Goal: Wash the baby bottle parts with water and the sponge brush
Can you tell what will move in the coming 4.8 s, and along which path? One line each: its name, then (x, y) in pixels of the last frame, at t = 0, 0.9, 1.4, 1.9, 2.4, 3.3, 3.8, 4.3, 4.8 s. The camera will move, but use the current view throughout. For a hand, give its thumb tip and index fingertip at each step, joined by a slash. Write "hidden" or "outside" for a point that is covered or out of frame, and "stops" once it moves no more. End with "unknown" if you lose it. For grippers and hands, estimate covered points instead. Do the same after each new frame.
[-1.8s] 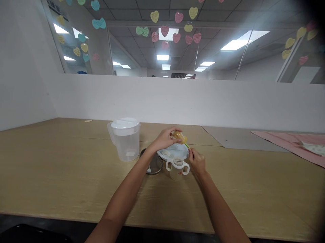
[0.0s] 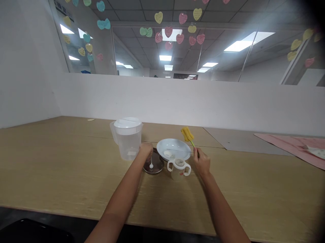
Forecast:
yellow sponge brush with green handle: (189, 138) (189, 138) (190, 138) (188, 138) (184, 142) (187, 140) (187, 140) (183, 142) (182, 143)
clear silicone nipple: hidden hidden hidden (171, 142) (176, 134) (153, 160) hidden hidden hidden
white screw collar ring: (168, 153) (168, 153) (168, 153) (168, 153) (168, 153) (168, 153) (165, 151) (162, 149) (155, 154)
right hand: (195, 149)/(194, 152) (195, 149)/(193, 152) (195, 149)/(193, 152) (194, 150)/(192, 152) (191, 151)/(190, 153) (193, 150)/(192, 153) (193, 150)/(191, 152) (190, 152)/(189, 154) (190, 153)/(190, 154)

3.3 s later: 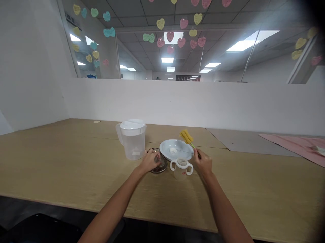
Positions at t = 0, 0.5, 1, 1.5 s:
white screw collar ring: (173, 151) (169, 149) (165, 148) (159, 153)
left hand: (161, 162)/(160, 159) (175, 154)/(174, 151) (168, 153)/(166, 144) (164, 156)/(163, 151)

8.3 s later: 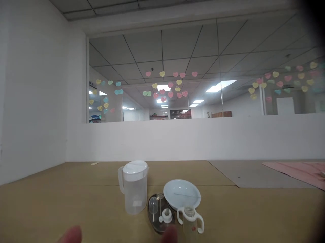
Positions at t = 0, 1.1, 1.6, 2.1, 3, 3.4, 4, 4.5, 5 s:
yellow sponge brush with green handle: hidden hidden hidden (273, 173) (191, 193) (190, 187) (214, 201) (213, 205) (216, 205)
baby bottle with white handles: (190, 221) (190, 221) (190, 221) (190, 218) (173, 192) (175, 186) (174, 177) (193, 223) (188, 225)

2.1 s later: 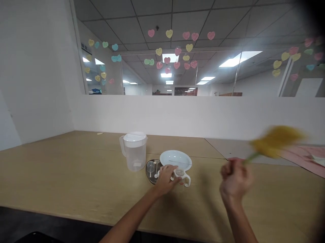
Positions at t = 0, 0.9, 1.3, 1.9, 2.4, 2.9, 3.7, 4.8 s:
yellow sponge brush with green handle: (267, 147) (183, 161) (183, 156) (202, 168) (201, 171) stops
baby bottle with white handles: (180, 178) (168, 159) (170, 155) (169, 148) (181, 181) (177, 182) stops
left hand: (180, 178)/(179, 168) (175, 166)/(176, 153) (176, 161)/(181, 154) (175, 151)/(171, 143) (187, 186)/(180, 171) (178, 182)/(172, 168) (159, 173)/(159, 172) (160, 170)/(159, 173)
right hand: (228, 160)/(216, 160) (193, 164)/(199, 169) (189, 159)/(190, 163) (210, 172)/(209, 175) (203, 174)/(204, 177) (189, 162)/(189, 162) (192, 163)/(190, 162) (192, 163)/(190, 162)

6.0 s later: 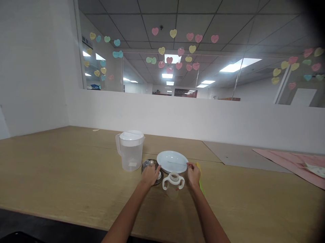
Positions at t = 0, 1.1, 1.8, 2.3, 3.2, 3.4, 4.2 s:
bottle straw with disc and white weight: (152, 164) (163, 155) (168, 167) stops
thin wire straw brush: (178, 163) (186, 160) (185, 166) (184, 169) (183, 167) (177, 165) (175, 164)
left hand: (159, 165)/(156, 169) (163, 153)/(164, 152) (169, 167)/(171, 166) (169, 168)/(171, 168) stops
right hand: (189, 165)/(187, 164) (196, 161)/(195, 160) (198, 159)/(196, 165) (199, 160)/(197, 165) (199, 160)/(197, 164) (186, 159)/(183, 162) (181, 161)/(178, 162)

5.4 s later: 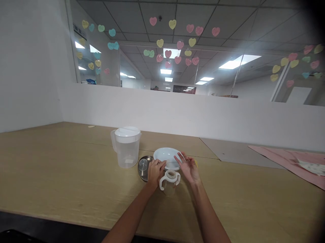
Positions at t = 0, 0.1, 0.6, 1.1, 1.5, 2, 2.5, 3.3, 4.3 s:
bottle straw with disc and white weight: (165, 163) (165, 163) (170, 160) (173, 161) stops
left hand: (165, 164)/(167, 163) (165, 164)/(166, 164) (171, 161)/(171, 163) (172, 161)/(173, 163) stops
right hand: (192, 159)/(187, 158) (189, 158)/(185, 157) (181, 157)/(177, 157) (179, 158)/(174, 158) (174, 160)/(174, 159) (175, 160)/(174, 160) (175, 161)/(174, 161) (182, 158)/(180, 158) (186, 159)/(186, 159)

